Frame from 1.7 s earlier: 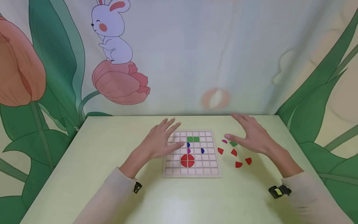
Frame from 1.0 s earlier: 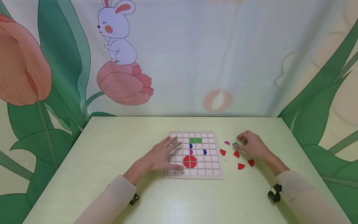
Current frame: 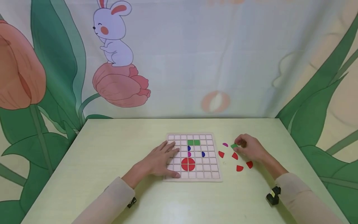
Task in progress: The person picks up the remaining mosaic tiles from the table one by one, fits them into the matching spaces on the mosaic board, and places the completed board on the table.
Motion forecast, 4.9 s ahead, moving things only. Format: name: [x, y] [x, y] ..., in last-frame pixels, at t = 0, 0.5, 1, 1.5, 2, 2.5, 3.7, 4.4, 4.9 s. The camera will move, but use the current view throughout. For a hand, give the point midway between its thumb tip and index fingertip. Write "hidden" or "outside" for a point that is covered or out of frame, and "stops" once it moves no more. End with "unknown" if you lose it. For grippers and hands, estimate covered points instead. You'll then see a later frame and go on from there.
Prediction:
green square tile: [234, 146] [235, 144] [222, 137] [206, 139] [204, 141] stops
right hand: [230, 143] [231, 140] [220, 135] [204, 136] [202, 137] [202, 138] [219, 135] [226, 140] [225, 141]

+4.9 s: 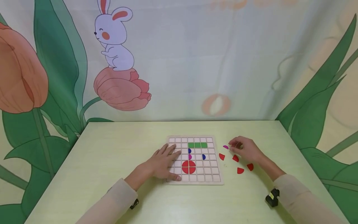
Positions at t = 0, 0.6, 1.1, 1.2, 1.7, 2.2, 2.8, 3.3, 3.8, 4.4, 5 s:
magenta semicircle tile: [225, 147] [225, 146] [226, 147] [226, 146] [213, 147] [203, 150] stops
right hand: [226, 144] [222, 144] [222, 144] [221, 143] [211, 143] [201, 146] stops

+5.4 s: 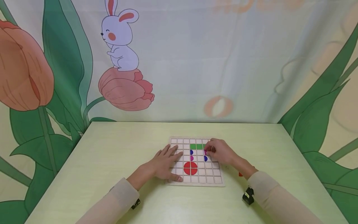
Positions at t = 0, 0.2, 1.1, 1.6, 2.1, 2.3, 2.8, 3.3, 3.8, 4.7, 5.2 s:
red quarter-circle tile: [224, 159] [224, 159] [224, 159] [224, 159] [223, 158] [223, 158] [225, 160] [211, 161] [202, 163] [202, 166] [202, 167]
right hand: [203, 149] [203, 149] [207, 147] [219, 148] [220, 155] [220, 156] [220, 157] [208, 155] [200, 157] [199, 161] [210, 152]

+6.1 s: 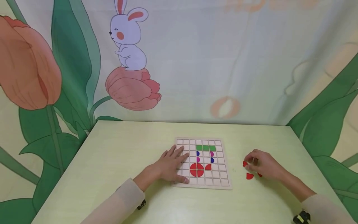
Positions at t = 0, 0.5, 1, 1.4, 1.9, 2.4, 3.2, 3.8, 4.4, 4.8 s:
red quarter-circle tile: [245, 164] [244, 182] [244, 182] [244, 182] [247, 186] [247, 184] [245, 183] [246, 183] [246, 183] [242, 178]
right hand: [239, 160] [240, 161] [240, 164] [240, 179] [238, 179] [238, 179] [237, 178] [238, 179] [239, 178] [236, 173]

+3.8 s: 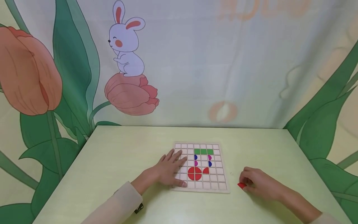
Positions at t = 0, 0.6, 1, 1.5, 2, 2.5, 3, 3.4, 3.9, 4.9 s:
red quarter-circle tile: [242, 185] [242, 185] [238, 181] [225, 168] [215, 167] [213, 171] stops
red quarter-circle tile: [248, 179] [248, 179] [248, 179] [248, 179] [248, 179] [248, 179] [248, 179] [248, 179] [248, 180] [214, 170]
right hand: [236, 182] [237, 180] [233, 176] [221, 164] [213, 163] [210, 165] [213, 164] [233, 161] [244, 175] [213, 164]

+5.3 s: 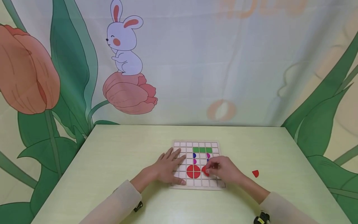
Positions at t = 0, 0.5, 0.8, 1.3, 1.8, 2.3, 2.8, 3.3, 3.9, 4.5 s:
right hand: [204, 166] [203, 169] [203, 169] [205, 170] [203, 171] [218, 164] [248, 169] stops

